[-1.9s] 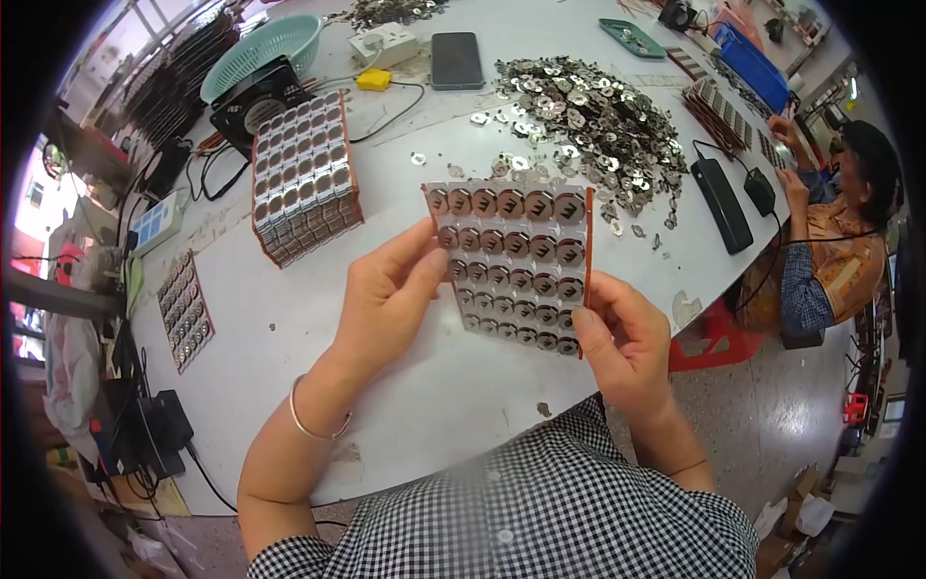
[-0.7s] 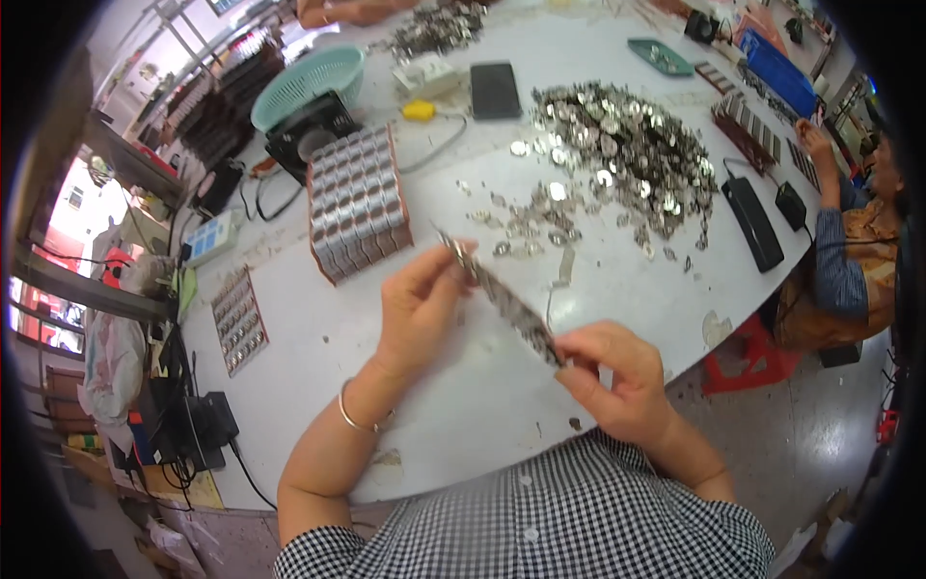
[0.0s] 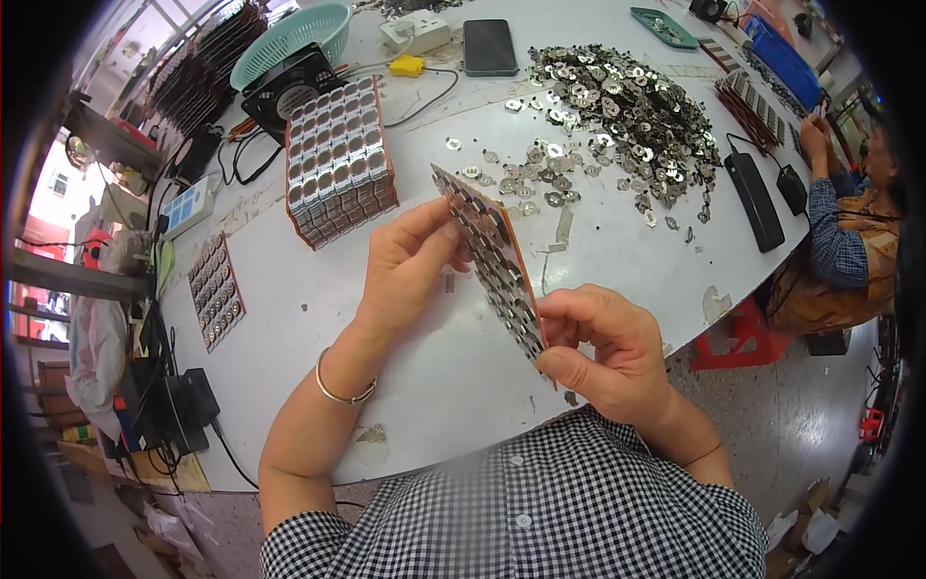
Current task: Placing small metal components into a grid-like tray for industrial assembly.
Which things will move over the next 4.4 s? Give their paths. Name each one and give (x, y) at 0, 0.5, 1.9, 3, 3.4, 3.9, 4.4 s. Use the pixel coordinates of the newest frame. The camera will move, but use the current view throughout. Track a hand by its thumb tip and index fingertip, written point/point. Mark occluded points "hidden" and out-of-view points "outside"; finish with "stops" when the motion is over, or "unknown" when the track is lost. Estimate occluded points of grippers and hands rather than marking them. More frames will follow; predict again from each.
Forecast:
grid tray filled with metal pieces: (496, 268) (491, 270) (215, 297) (223, 276) (224, 272) (196, 269) (196, 269)
left hand: (458, 228)/(474, 200) (453, 227)/(471, 204) (181, 296)/(191, 295) (240, 269)/(193, 261) (241, 265)/(199, 237) (283, 231)/(240, 173) (320, 217)/(318, 178)
right hand: (535, 362)/(530, 305) (524, 348)/(514, 287) (606, 291)/(590, 287) (604, 292)/(591, 283) (595, 298)/(584, 287) (593, 298)/(582, 287) (587, 302)/(577, 289)

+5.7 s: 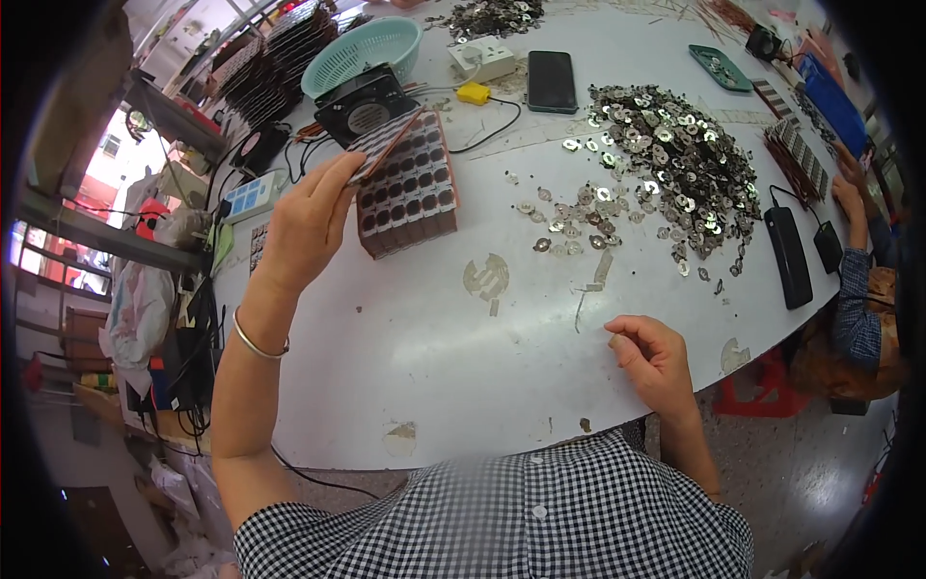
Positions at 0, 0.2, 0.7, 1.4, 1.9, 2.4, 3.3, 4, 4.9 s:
grid tray with dark circles: (382, 142) (372, 138) (401, 183) (401, 182) (411, 182) (414, 184) (413, 181) (419, 173) (490, 316)
left hand: (348, 184)/(358, 156) (333, 175)/(339, 153) (388, 241)/(371, 210) (358, 196)/(343, 234) (366, 214)/(364, 245) (360, 240)/(372, 233) (363, 239)/(365, 233) (363, 236)/(367, 234) (336, 240)/(333, 243)
right hand: (617, 341)/(607, 328) (618, 341)/(610, 329) (613, 343)/(608, 328) (441, 225)/(467, 241) (446, 200)/(469, 229) (462, 196)/(475, 219) (462, 201)/(480, 216) (437, 162)/(458, 159) (540, 306)/(541, 311)

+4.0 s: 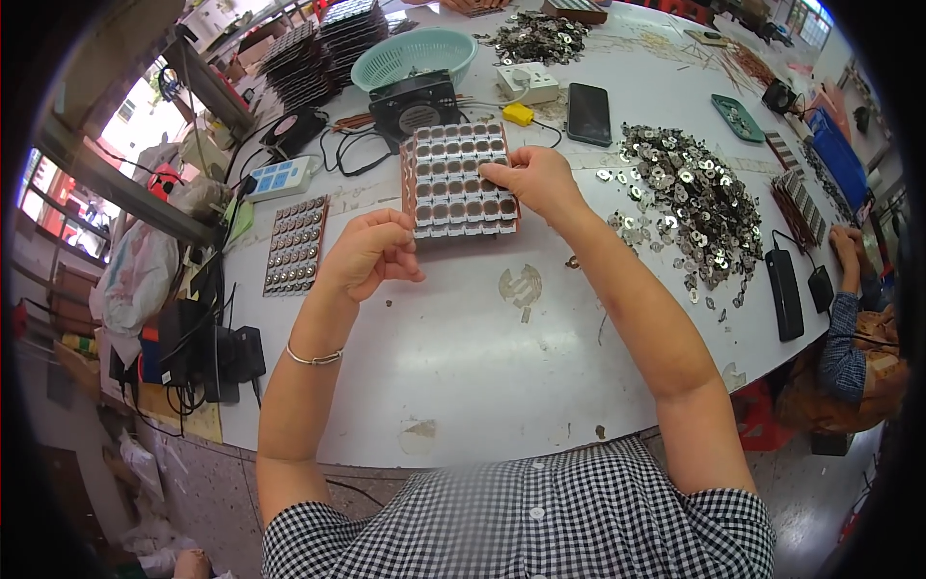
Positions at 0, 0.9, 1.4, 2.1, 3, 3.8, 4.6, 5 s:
grid tray with dark circles: (463, 179) (526, 319) (520, 363) (556, 358) (550, 365) (551, 368) stops
small shiny metal piece: hidden hidden hidden hidden (637, 305) (598, 311) (587, 320) (587, 319)
bunch of small metal pieces: (628, 230) (628, 230) (629, 233) (679, 245) (640, 259) stops
left hand: (405, 230)/(408, 228) (377, 230)/(372, 232) (529, 413)/(530, 341) (560, 408)/(573, 336) (556, 417)/(566, 343) (569, 433)/(587, 371) (571, 437)/(587, 363) (573, 451)/(587, 364)
right hand: (481, 172)/(498, 172) (575, 314)/(573, 319) (577, 290)/(570, 256) (620, 237)/(623, 234) (641, 313)/(639, 292) (607, 312)/(600, 305) (590, 319)/(590, 308) (592, 323)/(593, 306)

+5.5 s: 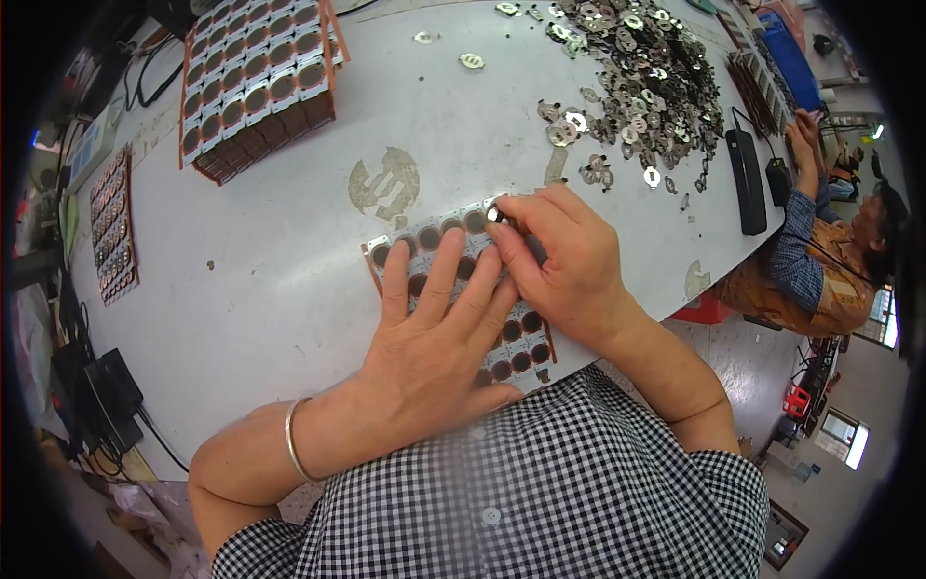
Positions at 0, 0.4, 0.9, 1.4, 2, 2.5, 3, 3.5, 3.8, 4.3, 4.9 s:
small shiny metal piece: (554, 191) (554, 191) (554, 191) (549, 190) (480, 218) (478, 217) (486, 219) stops
small shiny metal piece: (561, 132) (561, 132) (561, 132) (561, 132) (561, 132) (561, 132) (561, 132) (557, 135) (526, 178) (523, 179) (490, 215)
left hand: (506, 393)/(506, 285) (509, 395)/(491, 266) (507, 396)/(490, 271) (507, 397)/(490, 269) (506, 393)/(499, 274) (510, 391)/(491, 270) (509, 393)/(484, 273) (503, 392)/(488, 274) (502, 391)/(487, 272) (501, 396)/(485, 276) (483, 362)/(451, 247)
right hand: (502, 228)/(504, 203) (499, 228)/(504, 206) (593, 208)/(584, 184) (559, 192)/(557, 164) (490, 215)/(487, 204) (492, 224)/(496, 201) (509, 214)/(509, 188) (559, 142)/(556, 120) (550, 165)/(537, 144) (544, 185)/(530, 166) (500, 212)/(483, 191)

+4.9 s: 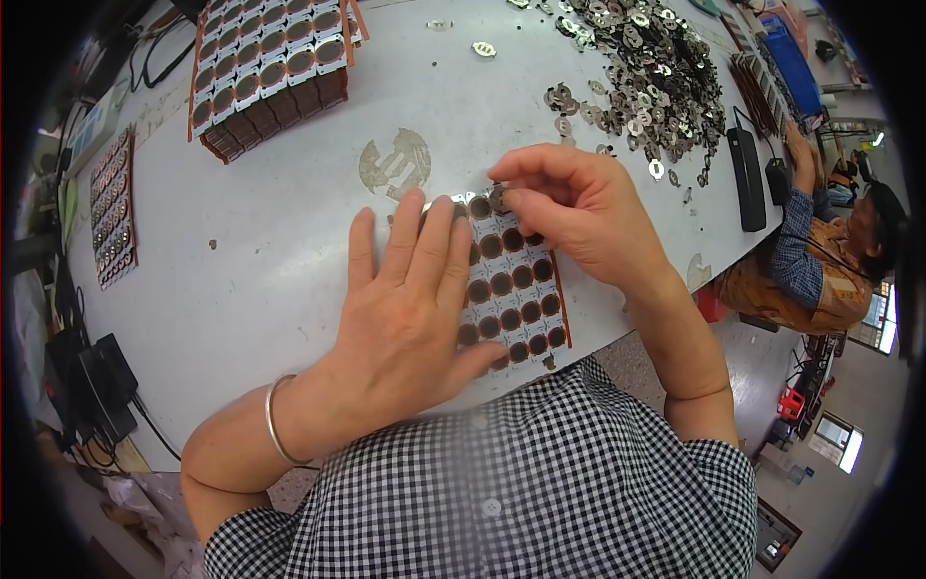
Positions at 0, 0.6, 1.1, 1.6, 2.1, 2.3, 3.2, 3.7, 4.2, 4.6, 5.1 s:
small shiny metal piece: (501, 198) (477, 207) (476, 205) (478, 206) (485, 203) stops
small shiny metal piece: hidden hidden hidden hidden (561, 125) (555, 144) (585, 187) (456, 212) (458, 208) (457, 207) (467, 207)
left hand: (488, 349)/(459, 231) (492, 347)/(457, 227) (494, 344)/(450, 223) (494, 347)/(446, 223) (489, 347)/(443, 220) (490, 348)/(443, 225) (493, 383)/(511, 303) stops
right hand: (509, 197)/(492, 176) (490, 209)/(480, 191) (492, 207)/(488, 185) (490, 217)/(488, 191) (569, 132)/(563, 117) (563, 135)/(553, 130) (598, 202)/(591, 192) (471, 211)/(465, 198) (476, 212)/(472, 188) (471, 217)/(468, 190) (560, 163)/(549, 136)

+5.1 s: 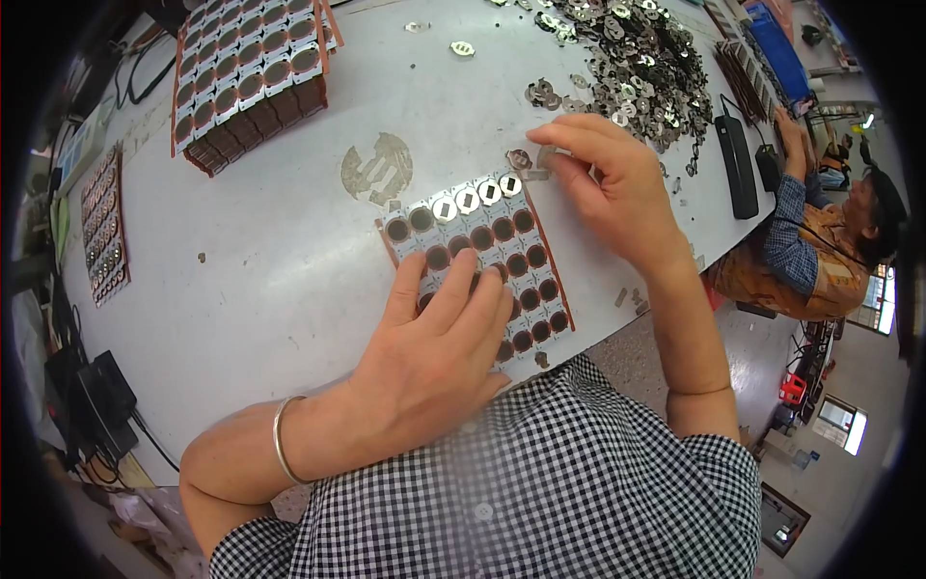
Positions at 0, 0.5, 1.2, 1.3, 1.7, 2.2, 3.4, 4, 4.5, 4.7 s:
grid tray with dark circles: (475, 275) (483, 273) (488, 273) (488, 272) (484, 276) (486, 271) (490, 274) (484, 285) (454, 246) (448, 241)
small shiny metal piece: (509, 185) (509, 185) (509, 185) (509, 185) (509, 185) (509, 185) hidden hidden (472, 159) (472, 153)
small shiny metal piece: (489, 191) (489, 191) (489, 191) (489, 191) (489, 191) (489, 191) hidden hidden (451, 166) (450, 161)
small shiny metal piece: (467, 200) (467, 200) (467, 200) (467, 200) (467, 200) (467, 200) hidden hidden (430, 176) (429, 170)
small shiny metal piece: (444, 208) (444, 208) (444, 208) (444, 208) (444, 208) (444, 208) hidden hidden (407, 186) (406, 180)
small shiny metal piece: (518, 159) (497, 172) (440, 205) (440, 207) (431, 210) (437, 210) hidden hidden (392, 190) (384, 185)
small shiny metal piece: (462, 48) (462, 48) (462, 48) (462, 48) (462, 48) (462, 48) (401, 219) (404, 219) (366, 203) (361, 199)
bunch of small metal pieces: (556, 97) (556, 97) (556, 97) (556, 97) (556, 97) (556, 97) (556, 97) (556, 97) (541, 97) (535, 97)
left hand: (490, 382)/(499, 298) (489, 383)/(505, 301) (497, 379)/(511, 295) (499, 380)/(512, 297) (499, 379)/(509, 300) (494, 380)/(504, 302) (497, 379)/(510, 299) (498, 379)/(501, 315) (470, 348)/(481, 271) (464, 342)/(479, 270)
right hand: (542, 159)/(529, 131) (507, 171)/(498, 165) (450, 208)/(444, 190) (451, 214)/(445, 193) (443, 223)/(434, 198) (491, 37)/(484, 19) (427, 208)/(417, 193) (422, 228)/(423, 205) (539, 98)/(543, 73) (555, 108)/(561, 93)

